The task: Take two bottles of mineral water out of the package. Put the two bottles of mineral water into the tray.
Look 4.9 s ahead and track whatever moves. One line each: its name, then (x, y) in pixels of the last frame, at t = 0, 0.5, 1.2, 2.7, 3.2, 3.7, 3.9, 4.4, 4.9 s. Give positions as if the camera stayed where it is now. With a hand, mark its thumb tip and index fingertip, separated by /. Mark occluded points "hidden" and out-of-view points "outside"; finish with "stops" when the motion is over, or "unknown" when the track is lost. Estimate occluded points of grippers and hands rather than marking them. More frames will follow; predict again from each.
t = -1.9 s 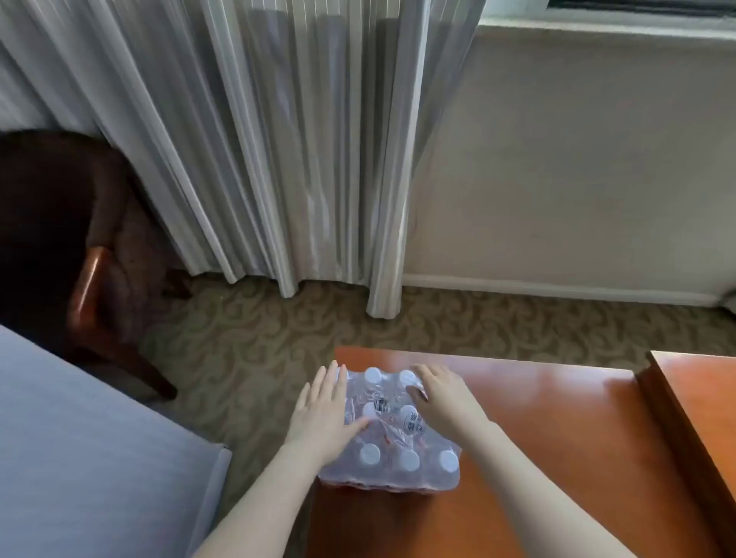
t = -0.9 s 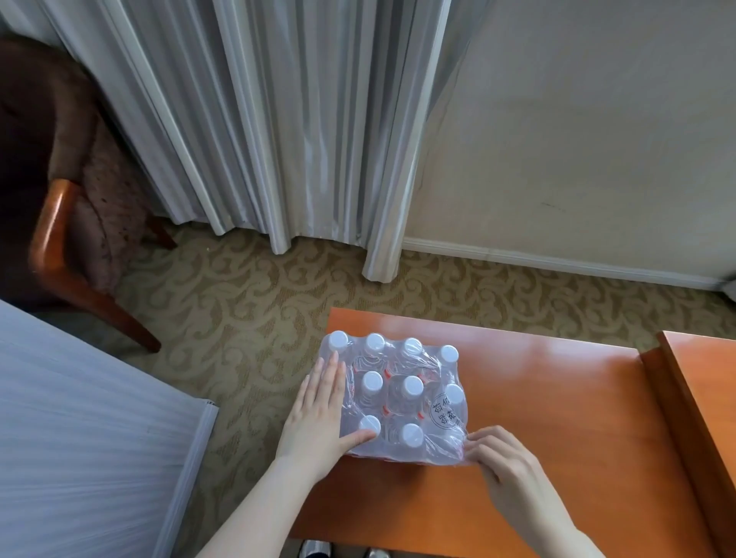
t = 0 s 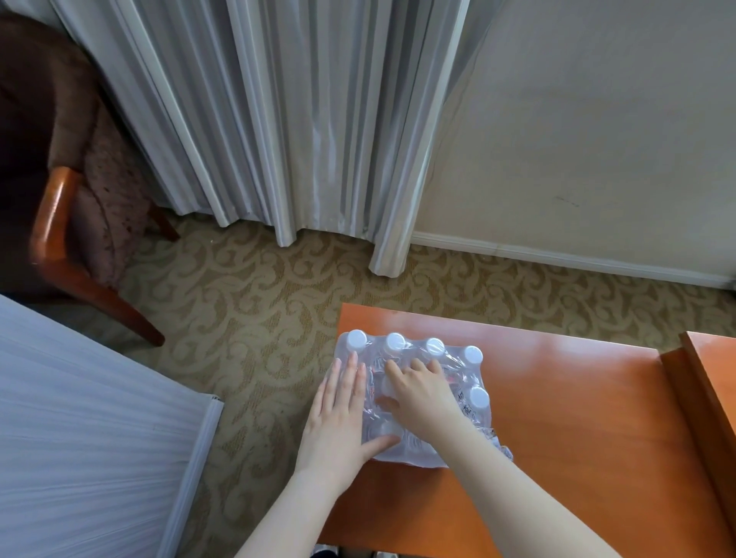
clear water bottle with white cap: (406, 386) (425, 374) (458, 392) (364, 344) (410, 355) outside outside hidden hidden
clear water bottle with white cap: hidden hidden hidden (434, 390) (568, 366) outside hidden hidden hidden
left hand: (399, 431)/(357, 359) (400, 429)/(355, 358) (494, 389)/(499, 358) (399, 304)/(394, 293) (473, 297)/(464, 304) outside outside unknown
right hand: (379, 389)/(394, 371) (435, 366)/(458, 368) (449, 356)/(501, 350) (440, 373)/(456, 360) (566, 290)/(568, 285) outside unknown

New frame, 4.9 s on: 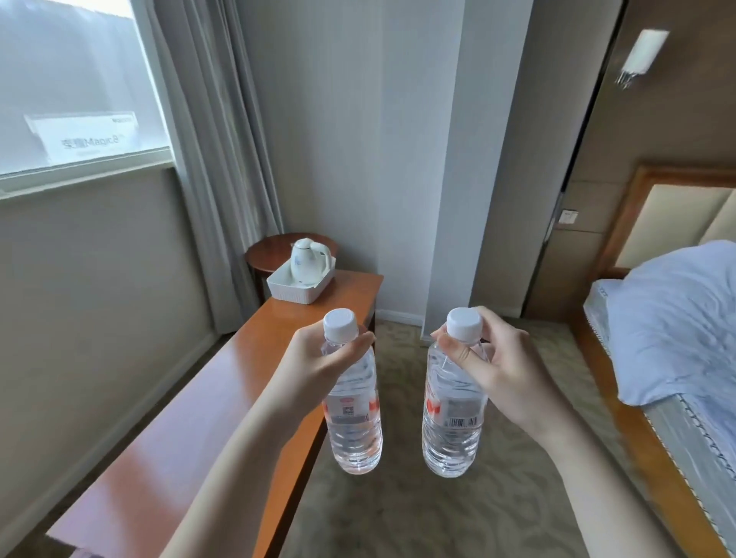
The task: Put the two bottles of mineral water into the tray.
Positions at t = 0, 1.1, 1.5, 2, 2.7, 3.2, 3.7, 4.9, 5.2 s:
clear water bottle with white cap: (351, 398) (408, 221) (373, 212) (346, 219) (350, 254) (349, 267) (347, 264) (323, 239) (305, 239)
clear water bottle with white cap: (455, 398) (452, 206) (403, 197) (365, 203) (355, 244) (353, 257) (352, 258) (330, 234) (310, 233)
left hand: (367, 333)/(364, 344) (412, 196)/(411, 202) (376, 192)/(374, 198) (347, 207)/(345, 210) (354, 248)/(343, 250) (354, 262)/(341, 264) (351, 261)/(333, 261) (315, 230)/(310, 233) (296, 226)/(289, 228)
right hand: (437, 336)/(441, 337) (440, 185)/(445, 189) (395, 180)/(394, 186) (357, 195)/(354, 198) (353, 246)/(346, 243) (355, 259)/(348, 256) (356, 260)/(344, 257) (322, 231)/(323, 227) (300, 227)/(298, 225)

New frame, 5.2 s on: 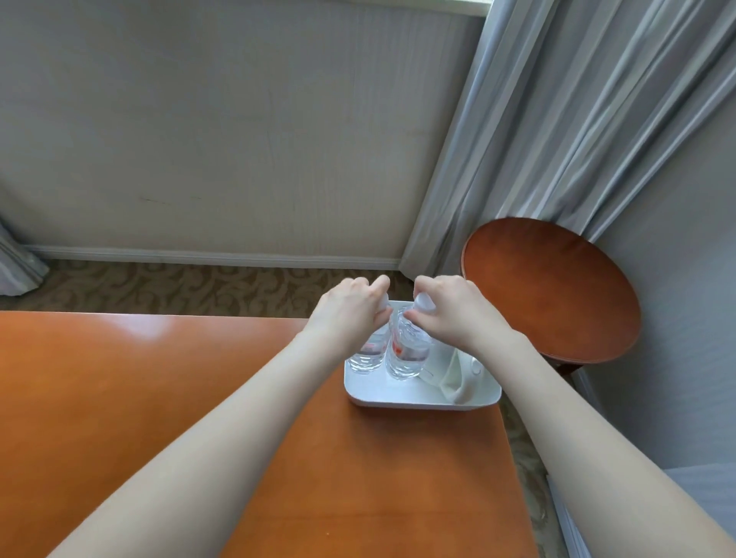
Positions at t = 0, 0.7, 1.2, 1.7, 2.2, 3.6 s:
clear water bottle with white cap: (370, 344) (374, 304) stops
clear water bottle with white cap: (409, 342) (402, 304) stops
left hand: (394, 299)/(378, 288) (380, 278)/(369, 272) (383, 285)/(370, 272) (378, 282)/(374, 272) (385, 276)/(368, 276) (391, 266)/(373, 241)
right hand: (403, 309)/(417, 299) (396, 284)/(409, 280) (387, 293)/(401, 278) (401, 288)/(401, 279) (396, 275)/(408, 278) (406, 267)/(418, 259)

